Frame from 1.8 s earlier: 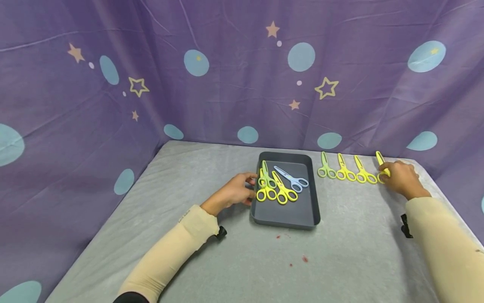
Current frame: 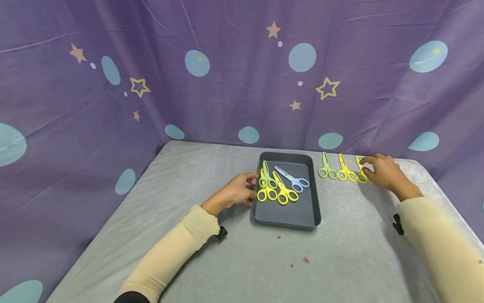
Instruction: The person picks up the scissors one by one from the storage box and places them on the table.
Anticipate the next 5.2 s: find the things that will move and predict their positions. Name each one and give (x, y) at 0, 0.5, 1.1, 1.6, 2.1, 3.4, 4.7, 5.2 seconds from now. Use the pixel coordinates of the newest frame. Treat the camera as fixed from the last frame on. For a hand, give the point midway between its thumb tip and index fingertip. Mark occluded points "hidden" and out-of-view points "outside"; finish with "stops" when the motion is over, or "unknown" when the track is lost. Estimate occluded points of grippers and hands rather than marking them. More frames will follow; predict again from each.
yellow scissors: (283, 189) (283, 189) (283, 189) (283, 189) (283, 189) (282, 191) (287, 180) (296, 177)
right hand: (356, 167) (335, 166) (307, 175) (289, 185) (276, 192) (274, 201) (282, 190) (292, 188)

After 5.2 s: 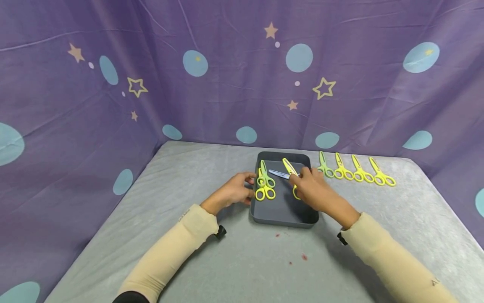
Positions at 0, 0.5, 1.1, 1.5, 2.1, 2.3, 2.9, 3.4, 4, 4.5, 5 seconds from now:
yellow scissors: (294, 176) (315, 172) (329, 178) (328, 184) (326, 189) (327, 192) (326, 194) stops
right hand: (290, 186) (308, 183) (320, 186) (320, 192) (317, 199) (318, 200) (318, 196) (313, 181) (294, 175) (280, 175) (280, 181)

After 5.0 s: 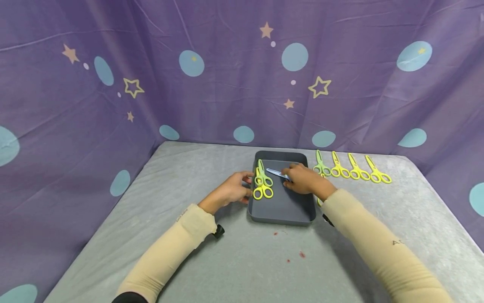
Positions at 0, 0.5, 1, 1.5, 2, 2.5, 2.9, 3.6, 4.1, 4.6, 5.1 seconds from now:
light blue scissors: (284, 176) (280, 177) (283, 179) (282, 180) (281, 181) (280, 182) (280, 183) (286, 174) (293, 171) (308, 171) (329, 170)
right hand: (277, 180) (272, 182) (273, 183) (273, 186) (273, 189) (273, 192) (274, 190) (280, 183) (288, 180) (302, 180) (323, 181)

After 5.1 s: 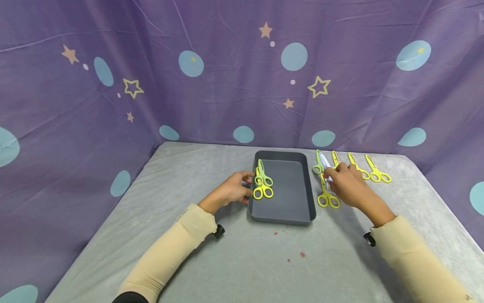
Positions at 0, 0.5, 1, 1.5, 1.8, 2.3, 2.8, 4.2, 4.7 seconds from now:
light blue scissors: (329, 170) (341, 174) (346, 188) (345, 191) stops
right hand: (322, 181) (334, 187) (338, 198) (337, 199) (336, 198) (331, 189) (316, 177) (263, 181) (256, 190)

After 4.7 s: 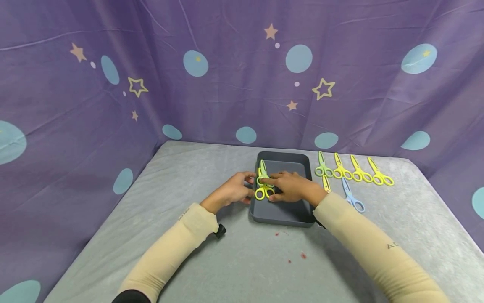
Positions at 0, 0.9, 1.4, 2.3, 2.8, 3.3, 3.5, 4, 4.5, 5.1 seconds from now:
light green scissors: (265, 174) (276, 179) (277, 180) (277, 181) (279, 181) (281, 179) (283, 178) (289, 175) (312, 171) (341, 175)
right hand: (259, 190) (269, 194) (271, 188) (270, 189) (272, 190) (274, 189) (276, 188) (283, 185) (305, 181) (333, 185)

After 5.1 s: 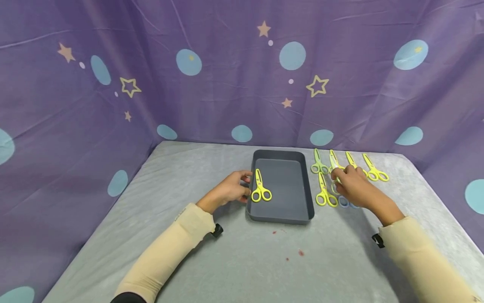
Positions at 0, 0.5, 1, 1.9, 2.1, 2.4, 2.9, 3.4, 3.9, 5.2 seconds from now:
light green scissors: (335, 173) (352, 180) (364, 187) (365, 193) (365, 194) (367, 197) stops
right hand: (329, 183) (344, 189) (357, 196) (358, 200) (358, 199) (352, 191) (327, 179) (304, 177) (283, 183) (259, 196)

